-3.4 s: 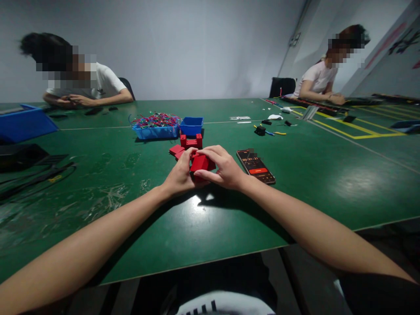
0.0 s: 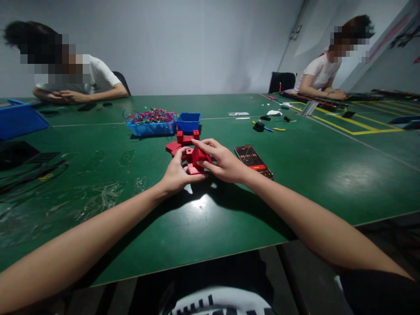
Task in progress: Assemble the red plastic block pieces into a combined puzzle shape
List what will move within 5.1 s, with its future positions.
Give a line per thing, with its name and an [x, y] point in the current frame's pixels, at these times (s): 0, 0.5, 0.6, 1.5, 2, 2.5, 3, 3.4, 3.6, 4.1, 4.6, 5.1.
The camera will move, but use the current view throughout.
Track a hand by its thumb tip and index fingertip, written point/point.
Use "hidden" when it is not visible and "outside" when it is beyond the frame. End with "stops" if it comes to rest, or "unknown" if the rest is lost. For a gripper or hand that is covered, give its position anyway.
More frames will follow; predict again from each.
red H-shaped plastic block: [194, 164] [195, 171] [194, 173] [189, 171] [188, 171] [186, 170] [187, 173] [187, 173] [186, 164] [186, 166] [187, 169] [188, 171]
flat red plastic block: [199, 157] [201, 161] [201, 163] [196, 160] [194, 159] [196, 157] [193, 164] [192, 163] [202, 152] [199, 161] stops
left hand: [208, 176]/[196, 151] [196, 152]/[201, 150] [197, 152]/[200, 151] [189, 147]/[203, 154] [180, 145]/[197, 149] [180, 142]/[193, 149] [189, 146]/[199, 154] [183, 142]/[195, 153] [184, 145]/[191, 149] [187, 145]/[191, 150] [187, 148]/[193, 151] [193, 151]/[194, 151]
right hand: [202, 163]/[189, 141] [202, 166]/[188, 145] [201, 168]/[186, 146] [191, 171]/[195, 154] [191, 171]/[198, 155] [195, 165]/[199, 148] [196, 176]/[189, 156] [198, 173]/[192, 155] [202, 163]/[201, 147] [199, 171]/[195, 154] [197, 174]/[192, 156] [200, 174]/[195, 159]

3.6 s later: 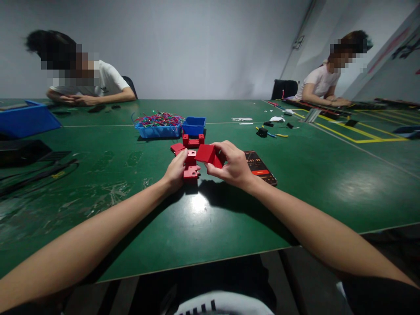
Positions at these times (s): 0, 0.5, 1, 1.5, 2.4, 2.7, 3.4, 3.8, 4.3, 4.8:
flat red plastic block: [208, 155] [205, 164] [203, 166] [203, 166] [205, 167] [206, 167] [208, 171] [206, 172] [212, 164] [204, 172]
left hand: [190, 148]/[196, 152] [194, 148]/[196, 153] [194, 151]/[199, 154] [200, 154]/[199, 154] [200, 157]/[198, 154] [199, 157]/[198, 155] [203, 163]/[198, 157] [207, 164]/[199, 158] [204, 159]/[194, 155] [197, 151]/[198, 158]
right hand: [207, 165]/[207, 150] [205, 174]/[202, 157] [203, 176]/[199, 159] [206, 176]/[201, 162] [206, 179]/[201, 165] [206, 179]/[202, 167] [203, 180]/[198, 166] [200, 181]/[196, 165] [199, 175]/[204, 156] [195, 182]/[201, 163]

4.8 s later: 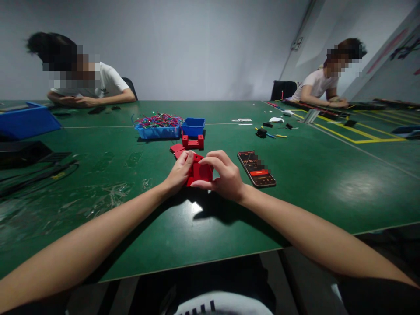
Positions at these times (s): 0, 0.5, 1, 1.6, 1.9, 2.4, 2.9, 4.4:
red H-shaped plastic block: [193, 171] [193, 172] [193, 173] [196, 173] [200, 170] stops
flat red plastic block: [203, 172] [205, 170] [199, 166] [199, 169] [201, 164] [199, 161] stops
left hand: [196, 152]/[198, 159] [203, 159]/[200, 158] [198, 153]/[200, 156] [194, 153]/[205, 159] [207, 167]/[203, 154] [202, 170]/[205, 163] [204, 175]/[210, 165] [206, 176]/[208, 162]
right hand: [194, 182]/[200, 164] [194, 176]/[202, 163] [196, 175]/[197, 154] [190, 193]/[195, 150] [201, 183]/[198, 151] [197, 184]/[199, 149] [197, 186]/[197, 154] [196, 186]/[197, 155]

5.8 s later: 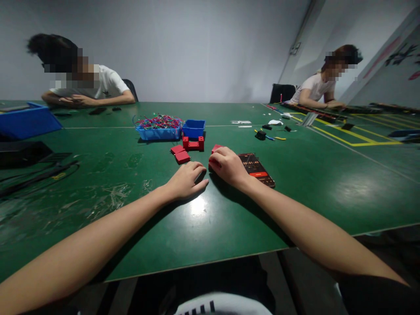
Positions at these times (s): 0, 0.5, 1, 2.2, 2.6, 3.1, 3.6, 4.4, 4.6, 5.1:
red H-shaped plastic block: [215, 154] [221, 145] stops
flat red plastic block: [216, 148] [222, 138] stops
flat red plastic block: [182, 157] [182, 157] [184, 157] [197, 169] [200, 171] [197, 167] [198, 167] [201, 165] stops
left hand: [208, 181]/[207, 173] [207, 181]/[208, 173] [194, 167]/[189, 156] [204, 175]/[199, 165] [203, 176]/[204, 164] [202, 174]/[203, 161] [207, 174]/[202, 161] [207, 178]/[206, 161] [204, 173]/[203, 162] [206, 176]/[203, 170]
right hand: [212, 161]/[210, 161] [213, 169]/[210, 163] [208, 173]/[203, 169] [206, 175]/[201, 167] [203, 171]/[203, 171] [200, 172]/[203, 169] [202, 164]/[204, 167] [198, 170]/[198, 163] [198, 171]/[199, 163] [204, 162]/[206, 159]

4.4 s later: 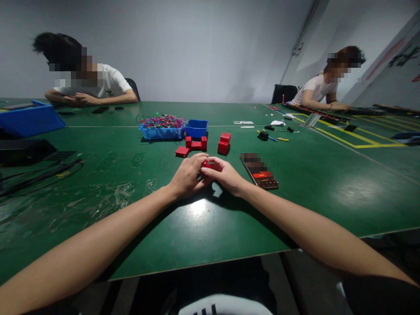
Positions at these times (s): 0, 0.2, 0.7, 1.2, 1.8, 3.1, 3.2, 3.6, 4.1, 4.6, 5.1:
flat red plastic block: [206, 165] [207, 166] [207, 165] [207, 165] [208, 165] [218, 165] [218, 164] [225, 156] [225, 166] [223, 174] [220, 176]
red H-shaped plastic block: [196, 144] [196, 144] [196, 144] [196, 144] [196, 144] [196, 144] [196, 144] [203, 145] [210, 164] [214, 164] [211, 167]
left hand: [211, 178]/[210, 162] [207, 173]/[206, 163] [210, 176]/[206, 170] [210, 171]/[208, 162] [210, 174]/[208, 160] [202, 158]/[200, 144] [202, 153]/[201, 139] [206, 150]/[199, 146] [211, 173]/[206, 163] [216, 183]/[211, 171] [208, 158]/[205, 168]
right hand: [202, 170]/[201, 163] [202, 171]/[203, 163] [208, 162]/[209, 159] [210, 157]/[208, 161] [207, 166]/[209, 156] [218, 151]/[212, 160] [218, 151]/[214, 159] [229, 143]/[218, 149] [218, 153]/[221, 154] [212, 161]/[212, 162] [208, 164]/[209, 166]

